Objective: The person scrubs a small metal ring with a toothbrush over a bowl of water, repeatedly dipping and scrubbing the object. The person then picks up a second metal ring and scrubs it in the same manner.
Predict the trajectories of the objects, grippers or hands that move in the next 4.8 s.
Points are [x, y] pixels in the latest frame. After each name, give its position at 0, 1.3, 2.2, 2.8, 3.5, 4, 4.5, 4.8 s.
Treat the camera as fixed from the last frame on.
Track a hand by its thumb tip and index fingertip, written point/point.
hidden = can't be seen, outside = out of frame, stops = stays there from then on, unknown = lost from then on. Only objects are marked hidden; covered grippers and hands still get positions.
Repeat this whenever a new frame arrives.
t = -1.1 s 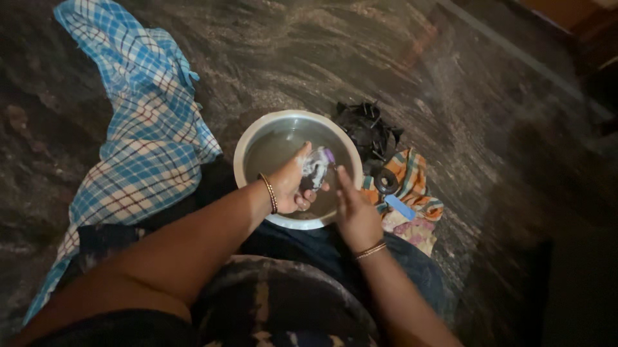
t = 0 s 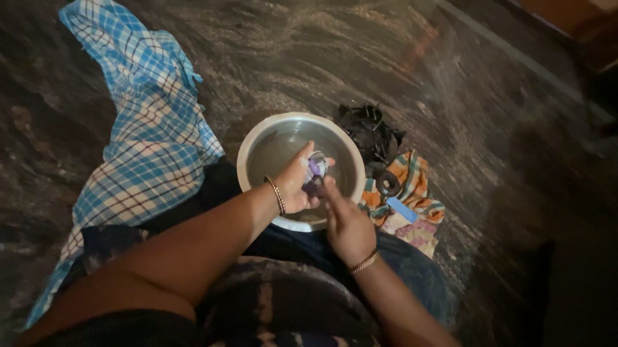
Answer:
soapy metal ring: [315, 172] [301, 149] [303, 153] [303, 160] [303, 166] [300, 171] [310, 173] [320, 180]
purple toothbrush: [320, 180] [315, 181] [316, 176] [316, 176] [314, 181] [315, 206] [321, 209] [326, 206]
left hand: [311, 142]/[332, 165] [297, 124]/[310, 132] [303, 130]/[309, 139] [295, 125]/[306, 139] [293, 138]/[313, 146] [289, 144]/[315, 150] [302, 146]/[325, 152] [313, 152]/[333, 159]
right hand: [333, 203]/[333, 173] [323, 207]/[320, 179] [322, 202]/[321, 173] [320, 202]/[319, 172] [321, 206]/[317, 177] [322, 216]/[323, 224] [334, 216]/[337, 215] [338, 213]/[343, 213]

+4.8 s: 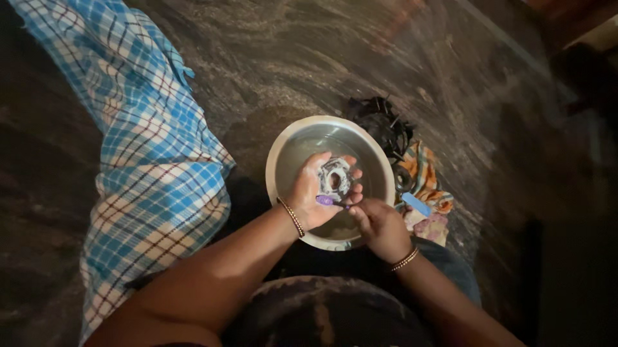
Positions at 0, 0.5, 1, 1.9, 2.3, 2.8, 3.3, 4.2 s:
soapy metal ring: [334, 179] [325, 174] [329, 176] [325, 175] [328, 180] [316, 171] [327, 179] [325, 179]
purple toothbrush: [339, 204] [349, 205] [348, 206] [345, 210] [336, 210] [357, 201] [335, 204] [339, 197]
left hand: [324, 149]/[347, 157] [319, 149]/[341, 155] [320, 151]/[342, 156] [315, 150]/[336, 155] [313, 153]/[335, 157] [303, 150]/[326, 153] [313, 152]/[334, 157] [314, 154]/[336, 159]

